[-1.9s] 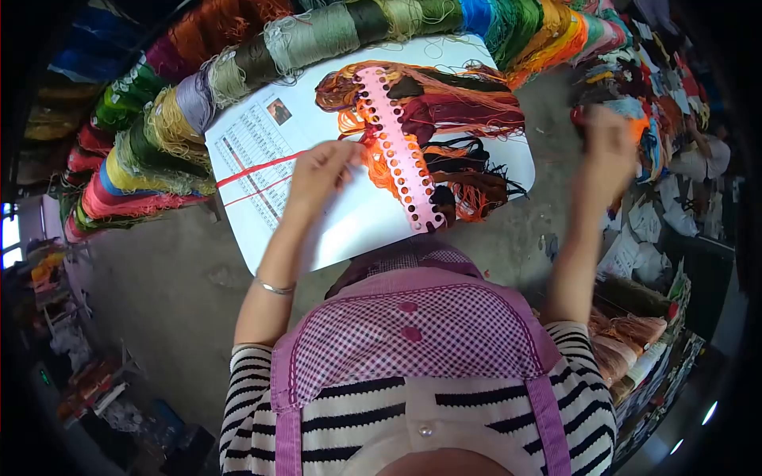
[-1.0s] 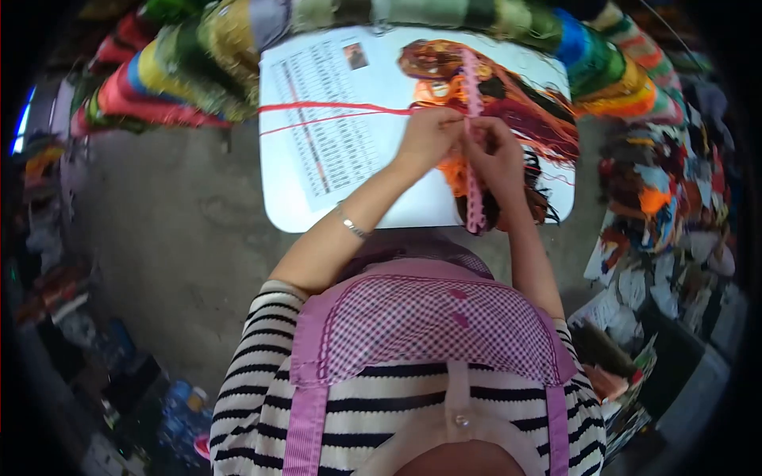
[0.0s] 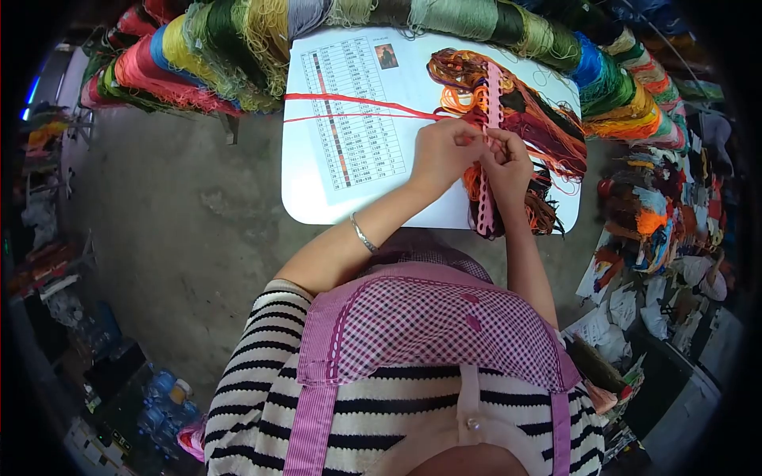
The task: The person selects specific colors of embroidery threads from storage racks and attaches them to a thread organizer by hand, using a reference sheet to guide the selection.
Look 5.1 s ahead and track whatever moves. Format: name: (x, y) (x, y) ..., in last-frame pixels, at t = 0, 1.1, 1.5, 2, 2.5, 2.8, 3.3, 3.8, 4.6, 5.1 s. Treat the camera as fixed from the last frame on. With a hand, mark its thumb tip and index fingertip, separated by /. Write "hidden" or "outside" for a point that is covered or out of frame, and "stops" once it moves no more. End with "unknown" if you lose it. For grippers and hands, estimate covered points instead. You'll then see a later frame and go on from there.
pink thread organizer with threads: (491, 148) (490, 146) (487, 145) (489, 138) (492, 149) (492, 149) (492, 149) (492, 149) (495, 163) (493, 164)
red thread strand: (481, 134) (456, 127) (426, 88) (342, 75) stops
olive brown thread strand: hidden hidden hidden hidden hidden (122, 0) (313, 45) (461, 140) (480, 149) (484, 158)
left hand: (479, 142)/(479, 137) (461, 133)/(478, 129) (398, 61)/(388, 72) unknown
right hand: (481, 146)/(487, 135) (482, 146)/(501, 128) (479, 149)/(501, 130) (446, 143)/(462, 129) (383, 127)/(388, 115) (301, 56)/(304, 59) (308, 18)/(305, 18) (682, 236)/(682, 233) (486, 173)/(495, 159) (490, 173)/(496, 158)

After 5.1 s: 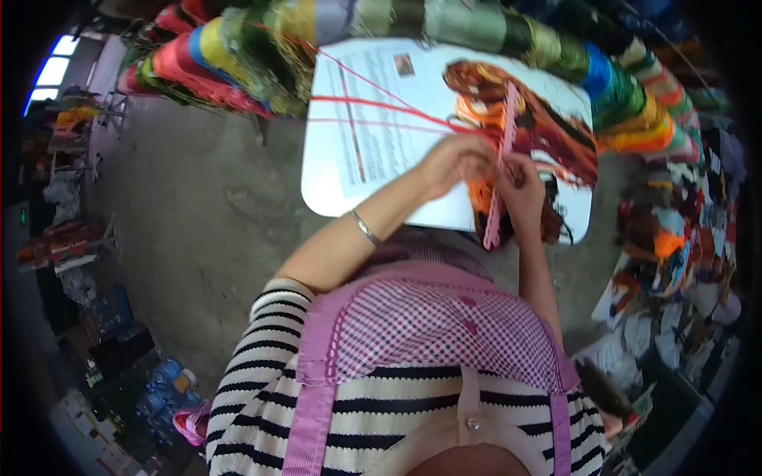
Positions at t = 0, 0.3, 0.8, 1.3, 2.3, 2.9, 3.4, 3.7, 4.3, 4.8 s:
pink thread organizer with threads: (502, 164) (501, 161) (505, 147) (506, 154) stops
olive brown thread strand: (495, 161) (503, 157) (360, 93) (361, 87) stops
dark green thread strand: hidden hidden hidden (625, 62) (506, 229) (549, 257) (526, 161) (509, 146) (503, 152) (466, 131)
left hand: (486, 151)/(493, 157) (490, 149)/(479, 150) (230, 54)/(233, 50) (296, 91)/(299, 88) (487, 184)/(502, 198) (481, 233)/(483, 226) (490, 150)/(490, 153) (496, 152)/(499, 151) (486, 153)/(491, 152) (428, 111)/(418, 114)
right hand: (498, 173)/(505, 158) (492, 170)/(511, 151) (489, 165)/(508, 150) (628, 62)/(624, 55) (507, 250)/(506, 241) (595, 275)/(594, 273) (580, 185)/(574, 181) (518, 153)/(516, 150) (499, 164)/(507, 152) (495, 163)/(517, 144)

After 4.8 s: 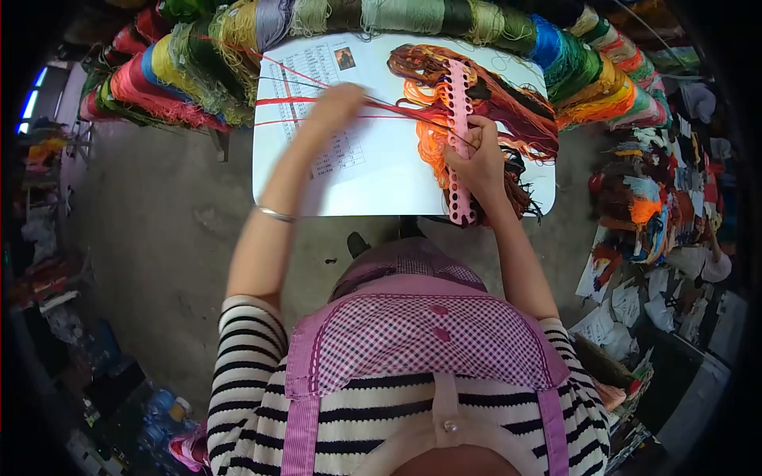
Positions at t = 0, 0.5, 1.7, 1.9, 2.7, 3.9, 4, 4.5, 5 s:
pink thread organizer with threads: (460, 140) (459, 139) (461, 137) (462, 134) hidden (451, 113) stops
printed reference sheet: (327, 119) (326, 142) (331, 157) (324, 156) (345, 130) (339, 123) stops
dark green thread strand: (411, 115) (369, 115) hidden hidden hidden hidden hidden hidden hidden
left hand: (369, 100)/(360, 106) (328, 214)/(319, 167) (294, 171)/(287, 150) (284, 176)/(279, 155) (298, 140)/(299, 127) (274, 86)/(271, 72) (281, 76)/(280, 64) outside outside
right hand: (447, 146)/(469, 123) (447, 147)/(464, 125) (444, 172)/(471, 145) (449, 170)/(482, 134) unknown

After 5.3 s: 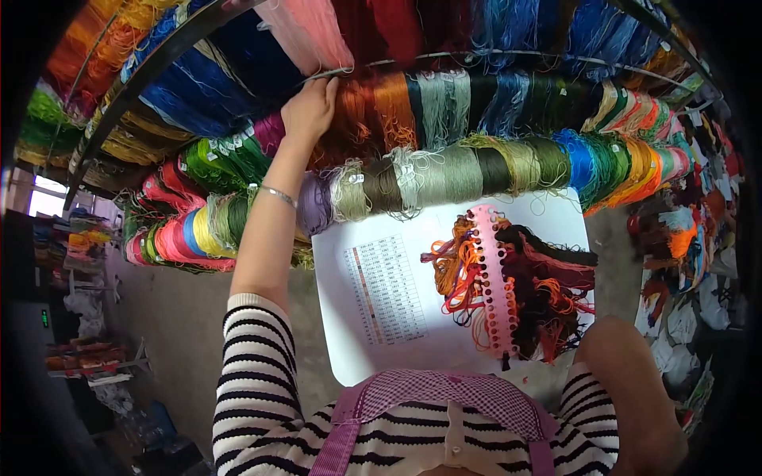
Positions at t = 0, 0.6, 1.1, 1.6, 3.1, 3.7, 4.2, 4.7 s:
rust orange thread strands: hidden (371, 121) (370, 110) (381, 147) (510, 180) (473, 151) (480, 154) (475, 150)
left hand: (337, 83)/(329, 80) (365, 124)/(364, 123) (370, 114)/(364, 119) (385, 168)/(379, 169) (373, 111)/(366, 114) (384, 171)/(383, 167) (372, 108)/(362, 107) (365, 128)/(367, 128)

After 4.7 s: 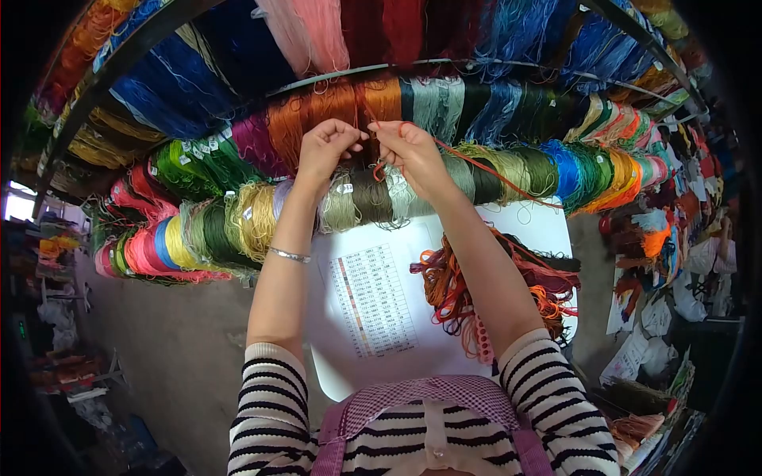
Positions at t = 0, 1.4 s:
rust orange thread strands: (470, 161) (607, 354)
left hand: (355, 133)/(358, 133) (435, 269)/(441, 273)
right hand: (381, 132)/(374, 131) (629, 321)/(625, 321)

